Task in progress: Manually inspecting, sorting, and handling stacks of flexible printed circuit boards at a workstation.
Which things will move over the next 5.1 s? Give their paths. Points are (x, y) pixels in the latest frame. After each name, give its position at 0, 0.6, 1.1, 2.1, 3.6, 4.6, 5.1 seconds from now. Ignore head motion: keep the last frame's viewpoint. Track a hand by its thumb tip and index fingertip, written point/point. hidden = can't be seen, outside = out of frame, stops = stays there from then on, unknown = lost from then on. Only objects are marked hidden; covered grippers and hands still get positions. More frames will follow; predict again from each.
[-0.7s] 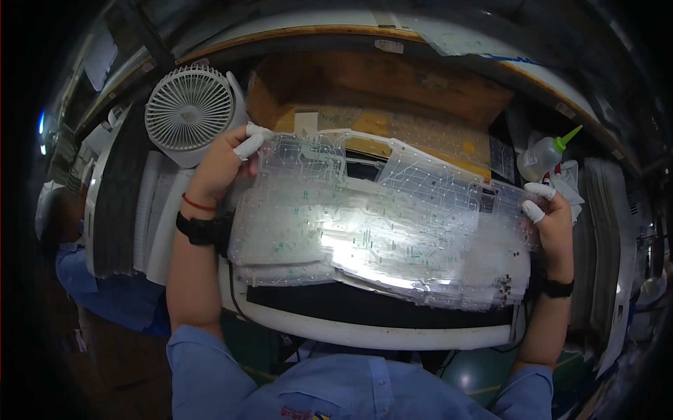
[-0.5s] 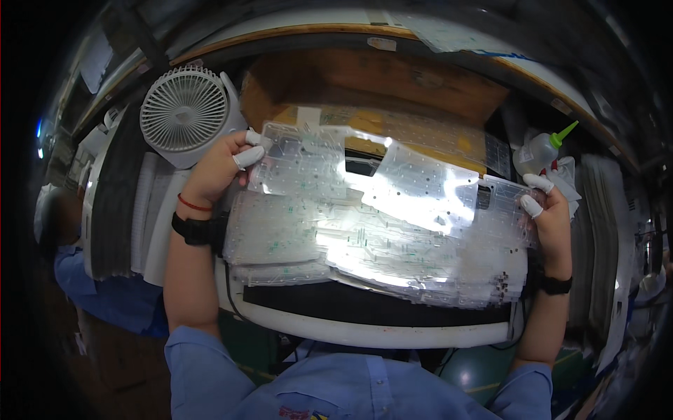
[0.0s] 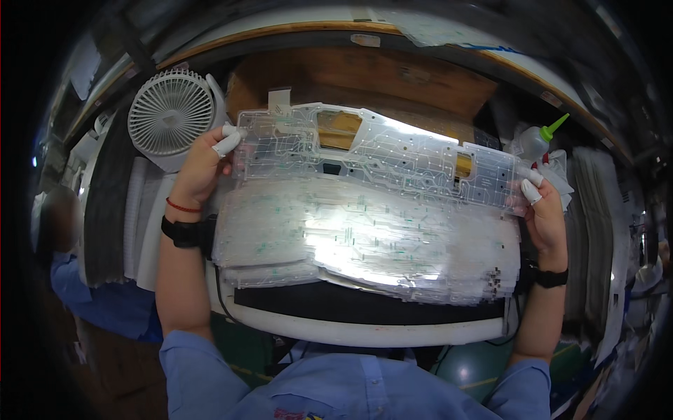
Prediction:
transparent flexible circuit sheet: (381, 155) (384, 159) (386, 143) (383, 131) (388, 124) (394, 123) (392, 120)
left hand: (237, 134)/(246, 139) (235, 134)/(242, 140) (225, 131)/(233, 136) (228, 123)/(237, 109) (256, 146)/(269, 138) (259, 138)/(279, 127) (250, 145)/(257, 129)
right hand: (525, 182)/(516, 170) (526, 179)/(517, 179) (540, 177)/(527, 177) (512, 162)/(507, 149) (525, 164)/(522, 150) (521, 165)/(509, 153) (514, 180)/(511, 165)

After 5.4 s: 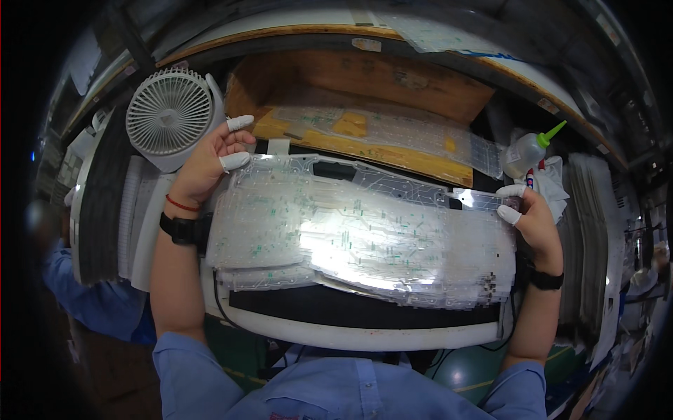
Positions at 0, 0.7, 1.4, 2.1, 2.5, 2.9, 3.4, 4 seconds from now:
transparent flexible circuit sheet: (372, 181) (379, 188) (377, 160) (385, 165) (385, 165) (385, 167) (386, 158) (392, 130)
left hand: (245, 155)/(251, 121) (249, 163)/(259, 167) (236, 132)/(245, 137) (234, 133)/(241, 140) (231, 131)/(237, 137) (230, 132)/(237, 139) (234, 133)/(239, 120) (222, 118)/(234, 107)
right hand: (500, 207)/(498, 197) (514, 189)/(513, 178) (517, 187)/(507, 176) (519, 184)/(511, 183) (518, 184)/(511, 183) (518, 185)/(508, 185) (520, 185)/(517, 169) (510, 168)/(504, 156)

